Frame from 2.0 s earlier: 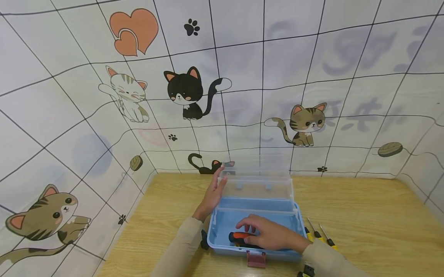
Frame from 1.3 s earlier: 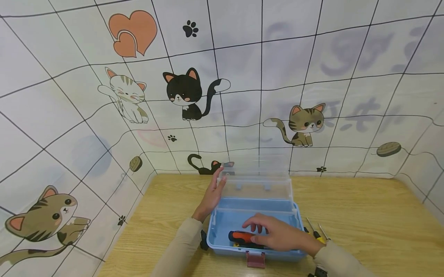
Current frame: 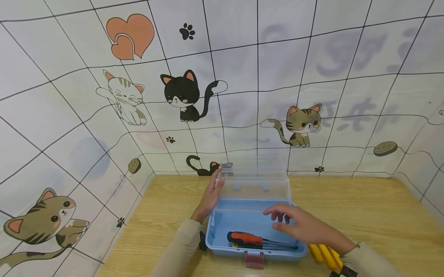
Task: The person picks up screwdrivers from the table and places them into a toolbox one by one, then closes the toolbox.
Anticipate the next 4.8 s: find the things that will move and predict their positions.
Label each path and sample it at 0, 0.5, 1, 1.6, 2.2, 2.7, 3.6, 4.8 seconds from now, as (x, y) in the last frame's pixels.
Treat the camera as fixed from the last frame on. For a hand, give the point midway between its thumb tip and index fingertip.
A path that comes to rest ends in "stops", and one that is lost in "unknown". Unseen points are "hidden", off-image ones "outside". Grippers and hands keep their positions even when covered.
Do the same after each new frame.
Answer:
small yellow-handled screwdriver: (335, 256) (335, 256) (335, 256) (335, 256) (335, 256) (335, 256) (331, 241) (334, 235)
right hand: (272, 220) (285, 211) (305, 208) (322, 214) (331, 227) stops

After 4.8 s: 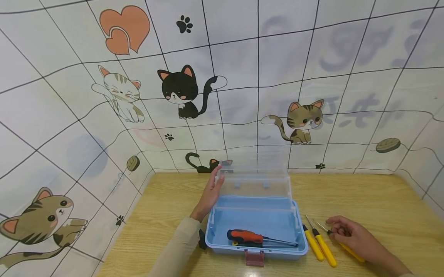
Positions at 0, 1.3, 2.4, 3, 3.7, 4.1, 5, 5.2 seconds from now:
small yellow-handled screwdriver: (339, 241) (339, 234) (337, 229) (337, 225) (334, 219) (332, 217) (324, 209) (322, 207)
right hand: (332, 229) (329, 223) (329, 219) (329, 214) (327, 209) (325, 208) (317, 201) (315, 200)

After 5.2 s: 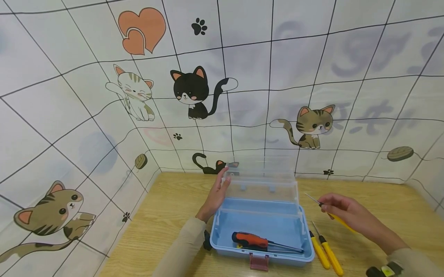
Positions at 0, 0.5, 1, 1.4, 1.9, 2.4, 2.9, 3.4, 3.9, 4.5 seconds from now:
small yellow-handled screwdriver: (331, 213) (325, 210) (320, 202) (314, 196) (304, 190) (298, 183) (290, 177) (280, 175) (272, 174) (269, 176)
right hand: (323, 205) (318, 202) (315, 196) (310, 190) (300, 185) (294, 180) (285, 174) (274, 173) (268, 172) (264, 174)

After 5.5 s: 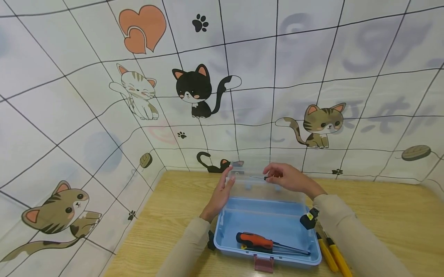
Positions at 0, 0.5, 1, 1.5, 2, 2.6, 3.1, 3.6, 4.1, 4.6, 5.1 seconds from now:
right hand: (267, 178) (267, 179) (267, 179) (269, 176) (268, 176) (270, 176) (280, 174) (290, 176) (302, 184) (311, 190) (319, 199)

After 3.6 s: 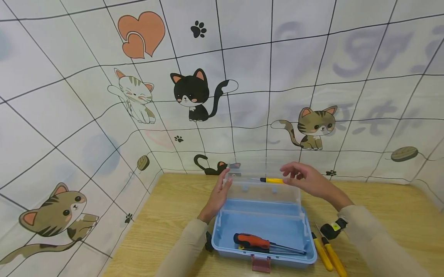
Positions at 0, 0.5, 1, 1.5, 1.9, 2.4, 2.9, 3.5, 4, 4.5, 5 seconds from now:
right hand: (285, 176) (297, 184) (306, 189) (314, 199) (318, 206) (323, 217) (322, 226) (323, 233) stops

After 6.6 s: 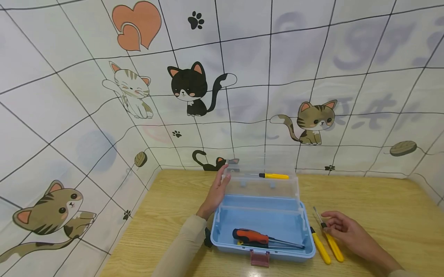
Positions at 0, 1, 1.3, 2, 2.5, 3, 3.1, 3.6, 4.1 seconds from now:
small yellow-handled screwdriver: (328, 234) (332, 230) (334, 226) (337, 226) (337, 224) (336, 223) (336, 224) (336, 223) (337, 217)
right hand: (326, 221) (329, 217) (331, 215) (329, 217) (328, 216) (328, 215) (328, 215) (328, 214) (331, 210)

